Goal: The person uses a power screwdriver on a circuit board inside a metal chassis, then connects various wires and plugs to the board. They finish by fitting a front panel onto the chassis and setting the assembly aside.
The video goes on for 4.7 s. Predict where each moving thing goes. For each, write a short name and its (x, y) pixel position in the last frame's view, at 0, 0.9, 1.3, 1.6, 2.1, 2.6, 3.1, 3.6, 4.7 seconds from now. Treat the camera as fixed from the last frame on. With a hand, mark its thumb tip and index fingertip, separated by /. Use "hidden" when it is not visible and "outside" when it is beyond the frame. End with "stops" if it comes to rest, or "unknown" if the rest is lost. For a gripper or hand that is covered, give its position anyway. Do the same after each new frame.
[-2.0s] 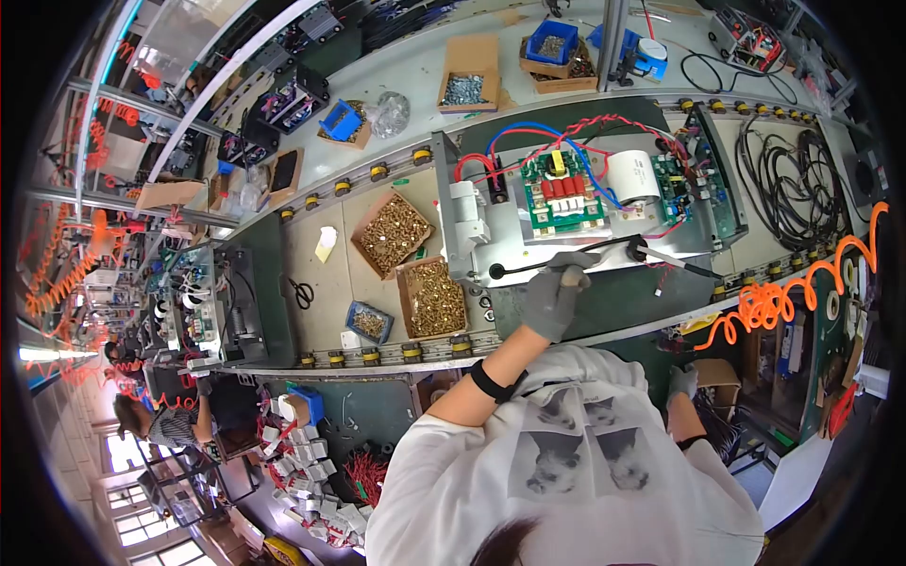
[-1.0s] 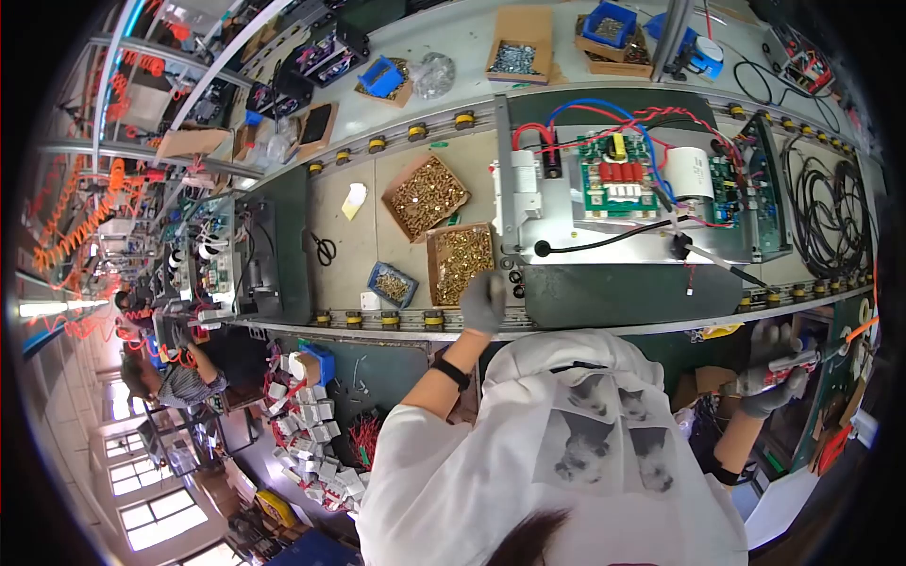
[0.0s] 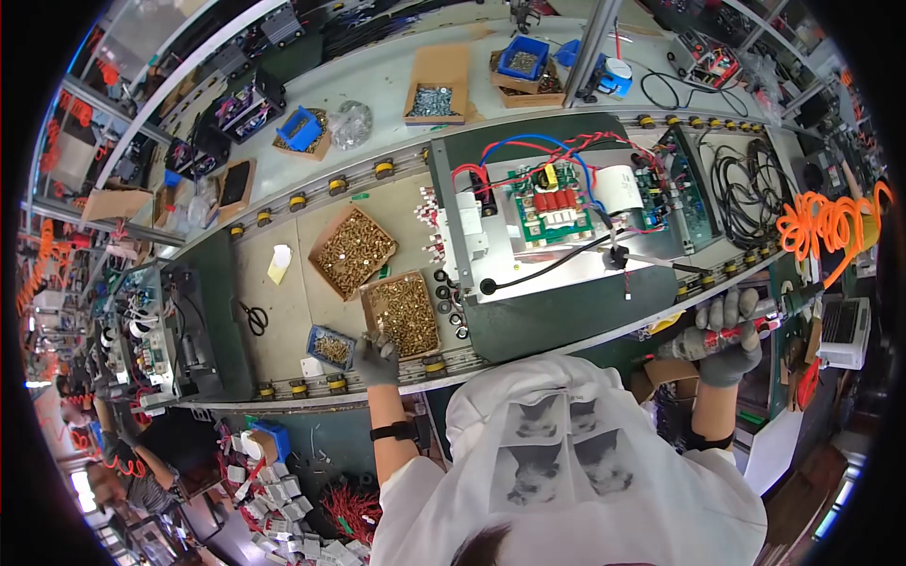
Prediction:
red power screwdriver: (719, 337) (721, 326) (709, 315) (712, 313) (734, 306) (703, 271) (635, 212) (601, 193) (575, 175)
left hand: (360, 338)/(365, 335) (513, 340)/(521, 334) (581, 323)/(591, 323) (590, 322)/(595, 311) (609, 224)/(589, 209) (554, 243)/(570, 262) (556, 243)/(572, 266) (552, 240)/(565, 255) (524, 290)/(525, 268)
right hand: (751, 329)/(745, 313) (750, 320)/(746, 305) (751, 307)/(743, 286) (750, 303)/(741, 284) (774, 307)/(773, 280) (731, 264)/(731, 241) (635, 182)/(637, 174) (560, 187)/(574, 169) (527, 191)/(538, 169)

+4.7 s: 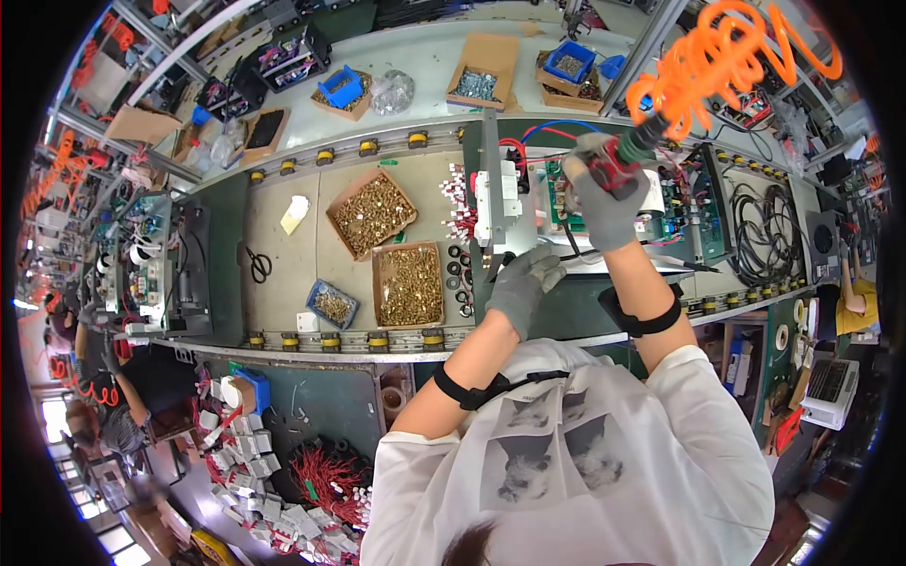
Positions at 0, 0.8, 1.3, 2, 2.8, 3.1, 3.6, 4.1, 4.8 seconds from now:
red power screwdriver: (616, 158) (739, 308) (757, 314) (786, 341) (714, 226) (704, 219) (688, 185) (672, 163) (714, 220)
white cable with black tip: (679, 263) (679, 263) (679, 263) (636, 241) (609, 249) stops
left hand: (544, 268)/(547, 249) (628, 256)/(634, 274) (659, 269)/(656, 275) (629, 206)/(635, 210) (606, 231)/(608, 247) (608, 231)/(600, 240) (600, 241)/(594, 244) (608, 237)/(599, 243) (607, 218)/(587, 227)
right hand: (570, 165)/(584, 147) (760, 308)/(768, 288) (779, 318)/(784, 297) (805, 351)/(814, 333) (713, 207)/(723, 200) (694, 196)/(708, 192) (656, 174)/(667, 165) (635, 157)/(646, 156) (687, 198)/(707, 186)

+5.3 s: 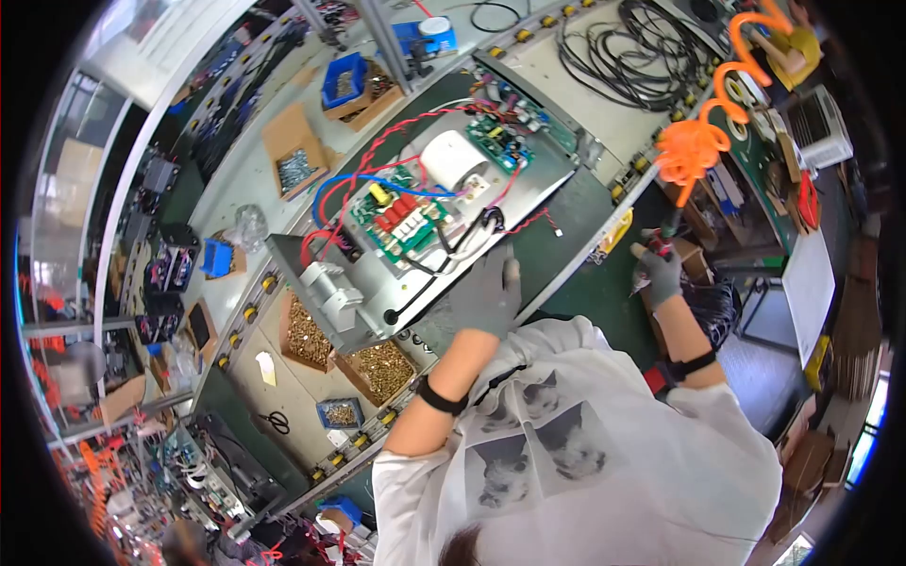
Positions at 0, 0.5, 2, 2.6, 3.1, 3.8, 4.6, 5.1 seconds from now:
red power screwdriver: (660, 248) (616, 261) hidden hidden hidden hidden hidden hidden
thin red wire with white plug: (535, 219) (544, 226) (388, 333) (421, 289) (503, 190) (503, 190) hidden hidden
left hand: (512, 262)/(504, 249) (513, 241)/(503, 238) (346, 345)/(327, 315) (399, 322)/(392, 315) (333, 318)/(299, 299) (325, 325)/(298, 306) (300, 343)/(261, 325) (270, 261)/(271, 253)
right hand: (635, 250)/(645, 234) (601, 264)/(610, 253) (405, 346)/(402, 333) (413, 297)/(391, 293) (487, 112)/(474, 110) (480, 116)/(475, 115) (479, 136)/(463, 126) (524, 210)/(522, 217)

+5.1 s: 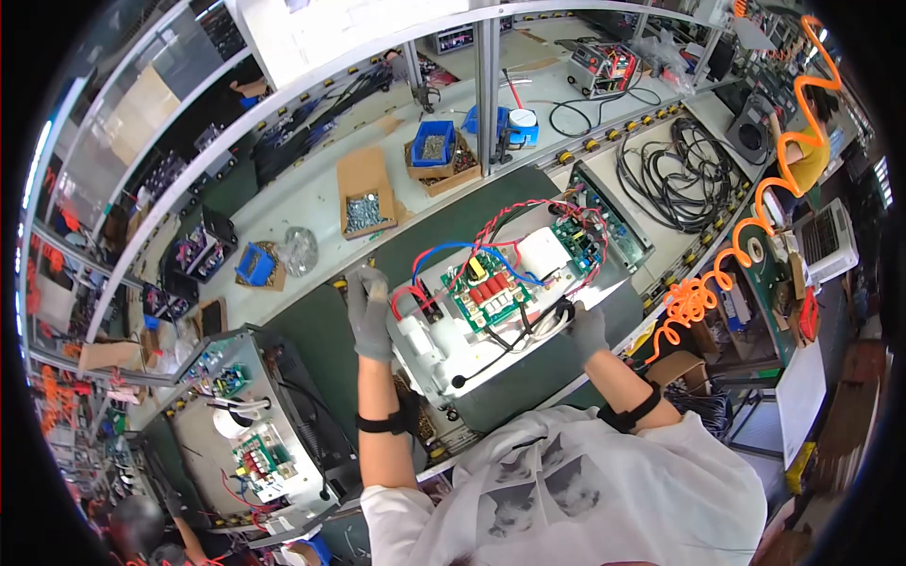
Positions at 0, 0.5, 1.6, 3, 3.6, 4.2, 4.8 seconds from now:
metal chassis with circuit boards: (510, 290) (543, 261) (683, 217) stops
metal chassis with circuit boards: (262, 432) (262, 432) (262, 432) (234, 489) (291, 450) (456, 361) (492, 332)
gray front panel: hidden hidden hidden (180, 410) (211, 392) (351, 302) (370, 287)
left hand: (384, 287)/(384, 280) (473, 359)/(465, 368) (504, 365)/(505, 348) (258, 535)/(254, 515) (392, 510)/(386, 500) (395, 364)/(376, 351) (388, 360)/(393, 348)
right hand: (576, 299)/(572, 305) (573, 228)/(566, 228) (566, 369)/(560, 365) (286, 543)/(259, 530) (384, 495)/(394, 478) (584, 345)/(601, 341) (457, 385)/(455, 378)

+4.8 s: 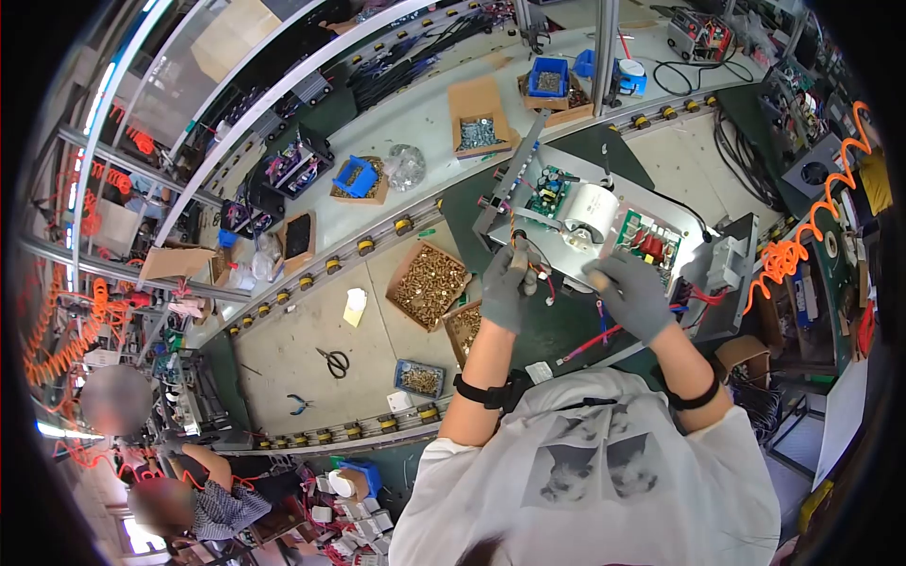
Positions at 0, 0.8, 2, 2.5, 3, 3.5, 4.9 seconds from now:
left hand: (522, 250)/(525, 241) (512, 261)/(518, 258) (523, 255)/(525, 249) (513, 255)/(516, 249) (496, 235)/(468, 204) (517, 229)/(486, 195) (514, 229)/(483, 197)
right hand: (598, 276)/(594, 270) (540, 160)/(533, 165) (526, 199)/(527, 191) (531, 175)/(534, 171) (532, 174)/(534, 169) (529, 176)/(532, 168) (532, 171)/(540, 153)

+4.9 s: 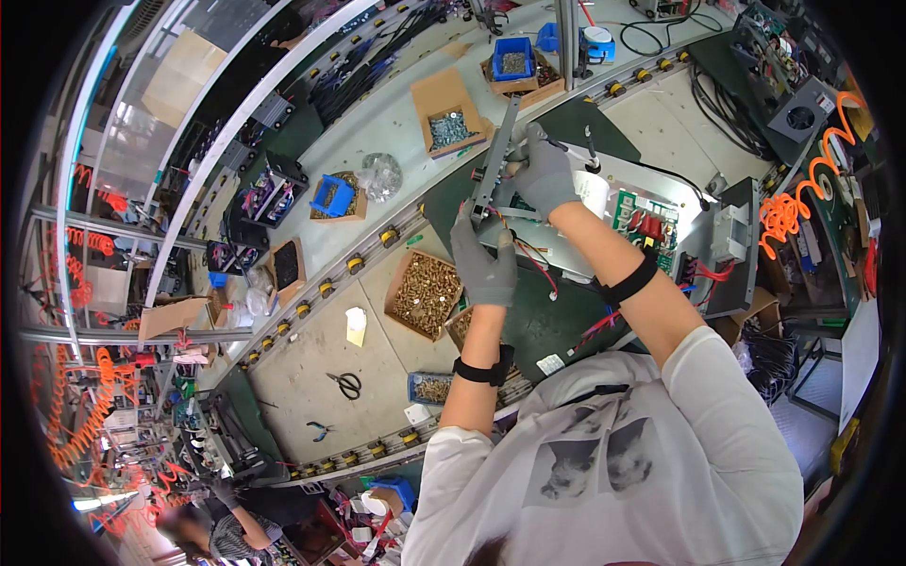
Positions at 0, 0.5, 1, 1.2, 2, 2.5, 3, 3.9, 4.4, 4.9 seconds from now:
orange twisted wire with plug: hidden hidden hidden hidden (515, 224) (522, 234) (515, 235) (517, 182) hidden hidden
gray ribbon cable: (520, 214) (520, 214) (520, 214) (520, 214) (510, 221) (518, 249) (485, 238) (496, 220) (495, 222) (494, 227)
left hand: (502, 233)/(464, 205) (502, 233)/(464, 204) (507, 233)/(468, 204) (509, 235)/(467, 205) (526, 242)/(515, 234) (502, 228)/(507, 221) (493, 254)/(495, 252) (506, 217)/(499, 230) stops
right hand: (512, 166)/(517, 146) (509, 172)/(515, 149) (509, 162)/(517, 146) (512, 164)/(518, 149) (530, 224)/(542, 216) (531, 228)/(535, 238) (537, 247)/(537, 241) (526, 149)/(532, 142) (516, 139)/(512, 144) (509, 159)/(522, 150)

